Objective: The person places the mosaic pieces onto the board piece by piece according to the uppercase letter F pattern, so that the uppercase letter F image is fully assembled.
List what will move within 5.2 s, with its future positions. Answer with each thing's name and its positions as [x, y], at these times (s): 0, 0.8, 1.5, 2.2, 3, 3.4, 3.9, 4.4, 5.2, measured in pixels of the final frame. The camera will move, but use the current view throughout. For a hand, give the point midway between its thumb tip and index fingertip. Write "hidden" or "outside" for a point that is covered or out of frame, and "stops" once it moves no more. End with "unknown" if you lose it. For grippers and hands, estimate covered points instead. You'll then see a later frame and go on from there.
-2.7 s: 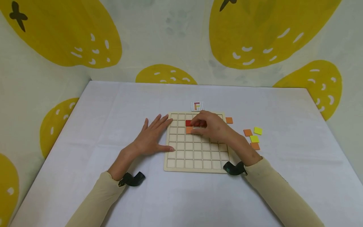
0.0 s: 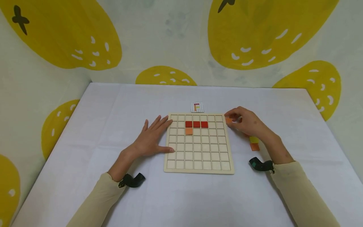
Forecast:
orange square tile: [229, 120] [230, 118] [217, 122] [207, 125] [198, 131] [195, 132] [192, 134] [190, 138] [189, 138]
right hand: [232, 121] [234, 120] [220, 123] [211, 127] [201, 133] [198, 135] [194, 137] [192, 140] [192, 141]

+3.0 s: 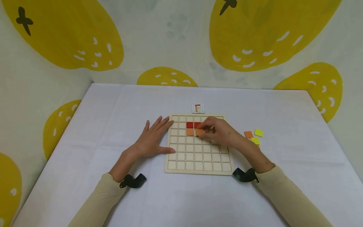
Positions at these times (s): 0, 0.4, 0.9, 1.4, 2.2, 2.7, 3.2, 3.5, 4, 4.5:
orange square tile: [199, 132] [196, 133] [193, 135] [191, 138] stops
right hand: [202, 134] [199, 136] [195, 138] [193, 141] [193, 142] [193, 141] [201, 134] [210, 130] [221, 128] [228, 127]

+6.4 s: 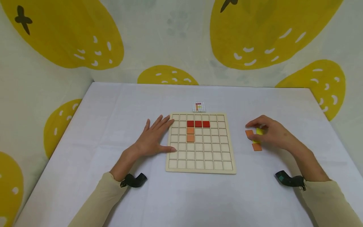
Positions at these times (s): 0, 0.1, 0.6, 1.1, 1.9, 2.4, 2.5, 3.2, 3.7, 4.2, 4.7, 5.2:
orange square tile: [249, 134] [249, 134] [248, 130] [243, 126] [235, 122] [227, 123] [226, 124] [216, 128] [211, 132] [205, 135] [199, 138] [194, 144]
right hand: [253, 132] [253, 133] [251, 131] [247, 127] [239, 123] [231, 125] [230, 126] [219, 130] [214, 133] [208, 137] [202, 141] [196, 146]

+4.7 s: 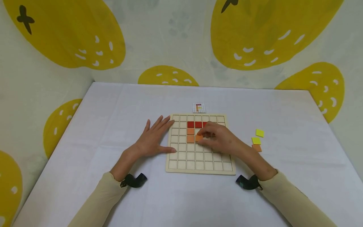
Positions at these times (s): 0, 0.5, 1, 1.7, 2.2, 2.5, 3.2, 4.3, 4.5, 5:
orange square tile: [199, 138] [194, 144] [191, 146] stops
right hand: [202, 141] [196, 146] [194, 149] [194, 150] [195, 149] [198, 145] [216, 137] [241, 134] [245, 134] [255, 138]

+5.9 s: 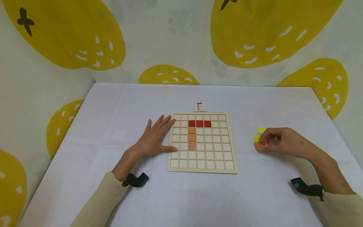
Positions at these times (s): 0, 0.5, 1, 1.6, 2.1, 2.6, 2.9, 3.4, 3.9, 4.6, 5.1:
orange square tile: [259, 146] [258, 146] [256, 145] [248, 136] [242, 132] [233, 131] [226, 132] [219, 134] [213, 137] [205, 140] [200, 143]
right hand: [266, 148] [263, 148] [262, 146] [253, 139] [246, 134] [238, 133] [231, 133] [222, 136] [217, 139] [208, 142] [203, 145]

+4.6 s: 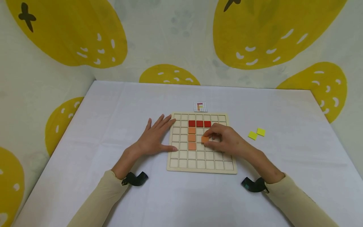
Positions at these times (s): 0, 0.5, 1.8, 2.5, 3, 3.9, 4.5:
orange square tile: [205, 140] [200, 143] [192, 153] stops
right hand: [208, 142] [203, 145] [195, 156] [196, 157] [203, 150] [225, 136] [238, 132]

